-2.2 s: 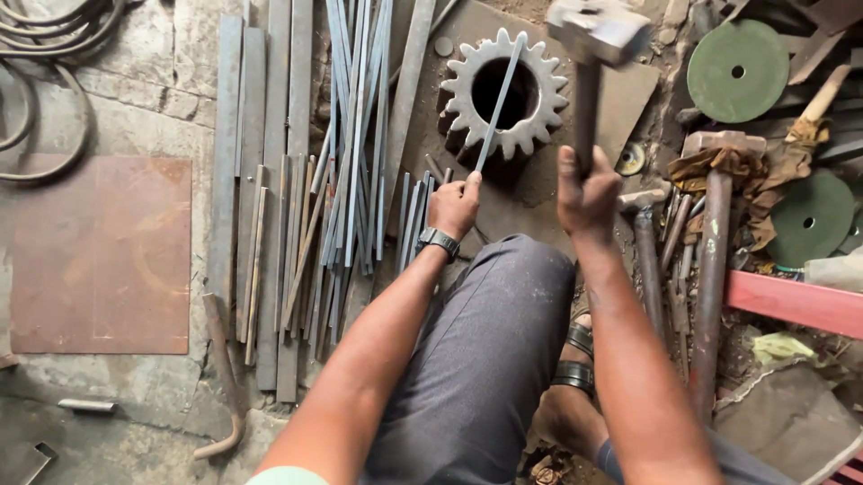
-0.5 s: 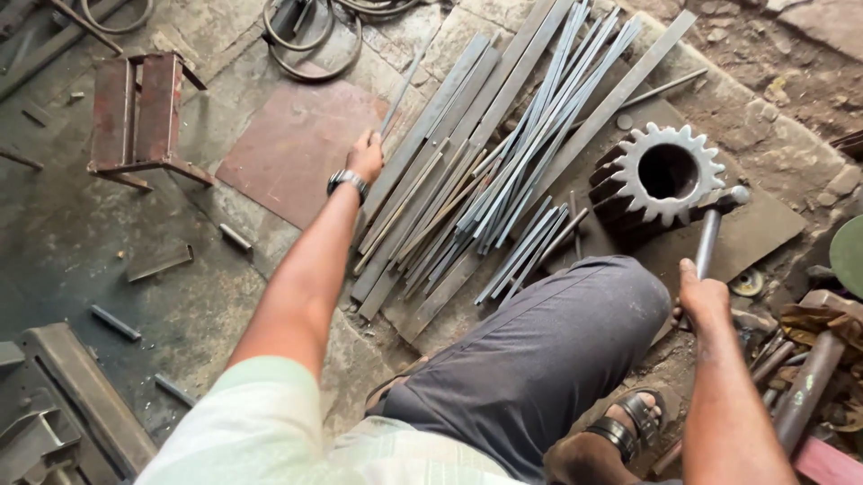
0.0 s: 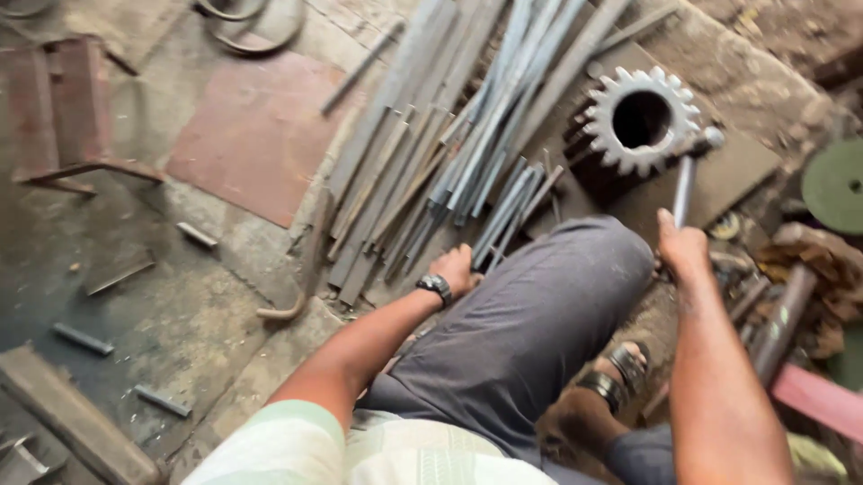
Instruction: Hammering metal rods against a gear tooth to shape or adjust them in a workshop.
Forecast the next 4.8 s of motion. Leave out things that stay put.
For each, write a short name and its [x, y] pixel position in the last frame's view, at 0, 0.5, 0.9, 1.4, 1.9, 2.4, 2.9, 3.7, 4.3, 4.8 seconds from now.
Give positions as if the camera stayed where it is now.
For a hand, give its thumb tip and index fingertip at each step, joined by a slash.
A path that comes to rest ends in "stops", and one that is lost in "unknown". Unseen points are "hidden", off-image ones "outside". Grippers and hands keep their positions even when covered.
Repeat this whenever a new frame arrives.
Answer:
ball-peen hammer: [685, 186] [695, 172] [699, 168] [702, 175] [700, 176] [698, 176] [692, 184] [697, 194] [697, 185] [691, 179]
short square metal rod: hidden [509, 207] [648, 112] [685, 113] [692, 108] [695, 107] [681, 111] [394, 80] [382, 71] [382, 71]
left hand: [483, 277]/[464, 256] [469, 251]/[463, 253] [612, 158]/[619, 169] [684, 105]/[694, 116] [678, 98]/[689, 111] [680, 100]/[693, 109] [667, 106]/[681, 116] [383, 125]/[379, 128] [495, 257]/[479, 252] [475, 269]/[471, 257]
right hand: [661, 210]/[658, 246] [674, 200]/[673, 236] [677, 198]/[677, 236] [678, 200]/[677, 237] [678, 199]/[676, 234] [675, 201]/[672, 236] [669, 208]/[667, 244] [673, 223]/[676, 259] [675, 212]/[676, 248] [669, 204]/[671, 238]

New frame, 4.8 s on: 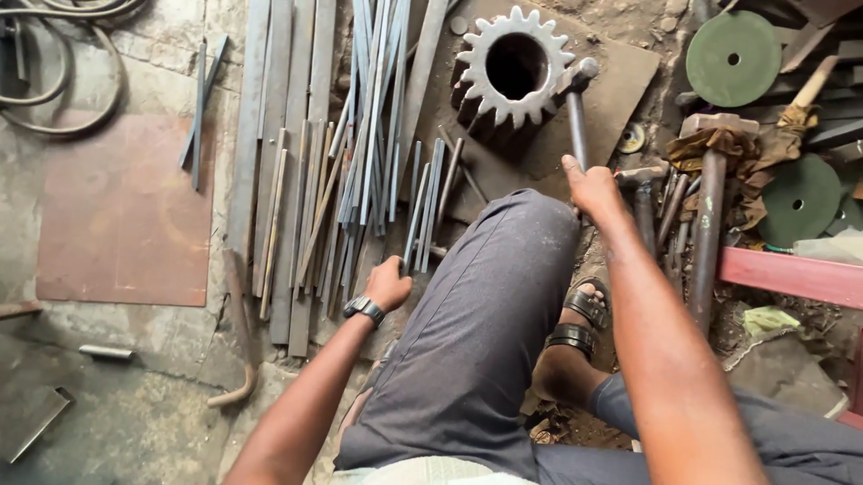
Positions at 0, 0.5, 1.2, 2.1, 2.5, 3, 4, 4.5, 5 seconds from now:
ball-peen hammer: [577, 127] [583, 124] [581, 126] [589, 105] [545, 88] [562, 83] [580, 114] [550, 101] [565, 131]
short square metal rod: [415, 218] [514, 79] [534, 40] [520, 56] [518, 59] [511, 90] [522, 45] [522, 74] [465, 126]
left hand: [406, 279]/[399, 268] [483, 134]/[494, 153] [526, 38]/[543, 52] [502, 108]/[477, 123] [503, 113]/[462, 133] [495, 145]/[472, 157] [517, 88]/[521, 117] [506, 135]/[499, 157] [442, 181]/[449, 194]
right hand: [565, 157]/[578, 188] [570, 156]/[580, 193] [566, 158]/[581, 195] [579, 155]/[584, 185] [544, 133]/[557, 157] [554, 123]/[566, 148] [571, 146]/[573, 182] [555, 133]/[567, 157] [553, 164]/[576, 190]

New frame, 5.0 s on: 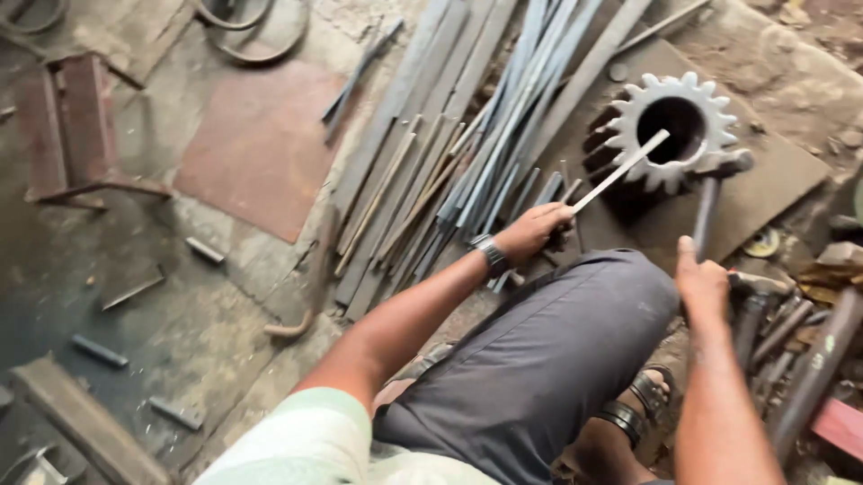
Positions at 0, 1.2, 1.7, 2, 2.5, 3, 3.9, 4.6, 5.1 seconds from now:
ball-peen hammer: [707, 210] [719, 194] [713, 196] [717, 195] [717, 194] [718, 196] [719, 208] [716, 194] [713, 190]
short square metal rod: [619, 172] [406, 60] stops
short square metal rod: hidden [549, 204] [710, 128] [736, 106] [741, 89] [741, 90] hidden [433, 46] [433, 46]
short square metal rod: hidden hidden hidden hidden hidden hidden [543, 223] [546, 207] [664, 136]
left hand: [566, 214]/[567, 228] [512, 263]/[503, 247] [647, 172]/[652, 181] [698, 128]/[704, 146] [711, 94]/[726, 114] [709, 100]/[735, 111] [502, 162]/[507, 169] [523, 267]/[506, 249] [608, 200]/[620, 194]
right hand: [681, 238]/[692, 272] [693, 222]/[694, 258] [691, 223]/[695, 258] [692, 224]/[694, 263] [694, 224]/[694, 259] [693, 225]/[693, 260] [693, 236]/[699, 272] [692, 223]/[696, 259] [689, 220]/[692, 256]

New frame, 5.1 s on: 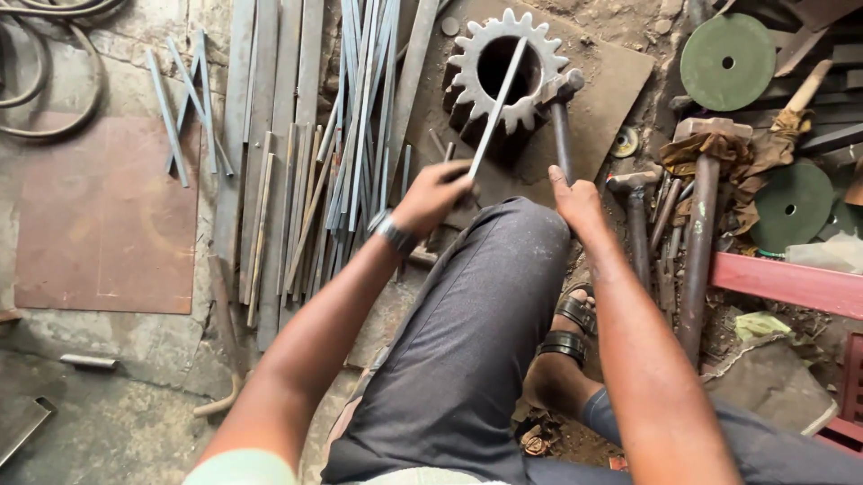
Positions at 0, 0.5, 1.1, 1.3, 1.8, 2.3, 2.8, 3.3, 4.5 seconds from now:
ball-peen hammer: [561, 135] [565, 136] [567, 136] [566, 139] [554, 101] [562, 72] [583, 130] [579, 138] [579, 143]
short square metal rod: [498, 105] [524, 52] [524, 51] [507, 86] [517, 68] [512, 86] [512, 67] [528, 45] [507, 86]
left hand: [472, 180]/[482, 170] [516, 68]/[531, 77] [513, 60]/[531, 68] [489, 135]/[502, 150] [488, 122]/[456, 131] [482, 142]/[454, 140] [502, 90]/[514, 113] [516, 43]/[536, 67] [494, 146]/[497, 161]
right hand: [552, 168]/[566, 197] [555, 169]/[568, 200] [556, 168]/[567, 202] [559, 171]/[569, 203] [544, 148]/[558, 166] [551, 122]/[561, 149] [571, 165]/[582, 192] [567, 172]/[578, 196] [566, 176]/[586, 199]

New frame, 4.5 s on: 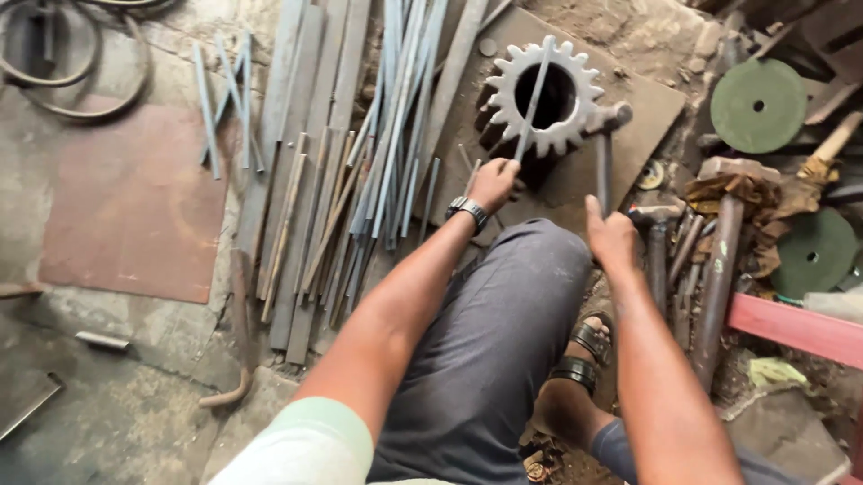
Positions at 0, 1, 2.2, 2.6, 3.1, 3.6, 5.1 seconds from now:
ball-peen hammer: [604, 166] [590, 150] [596, 140] [594, 141] [594, 143] [596, 139] [593, 147]
short square metal rod: [534, 100] [248, 95] stops
short square metal rod: [429, 205] [429, 205] [557, 68] [564, 44] [559, 44] [537, 71] [566, 32]
left hand: [517, 161]/[518, 176] [409, 242]/[402, 243] [543, 83]/[561, 89] [549, 44]/[566, 58] [547, 50]/[571, 55] [508, 128]/[518, 146] [555, 42]/[582, 55]
right hand: [589, 198]/[605, 222] [579, 181]/[588, 217] [581, 173]/[595, 207] [579, 175]/[594, 206] [578, 176]/[593, 205] [582, 173]/[597, 198] [581, 178]/[591, 205]

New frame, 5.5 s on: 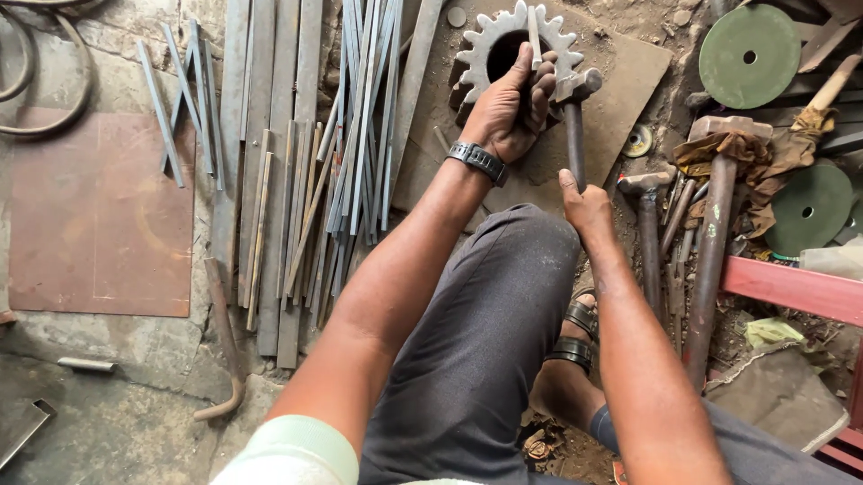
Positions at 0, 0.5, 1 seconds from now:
ball-peen hammer: [574, 137] [573, 137] [559, 86]
short square metal rod: [534, 36] [516, 74] [507, 104]
left hand: [523, 47]/[549, 55] [506, 130]/[519, 138] [486, 161]/[485, 190]
right hand: [563, 171]/[574, 200] [568, 174]/[576, 205] [557, 125]/[564, 147]

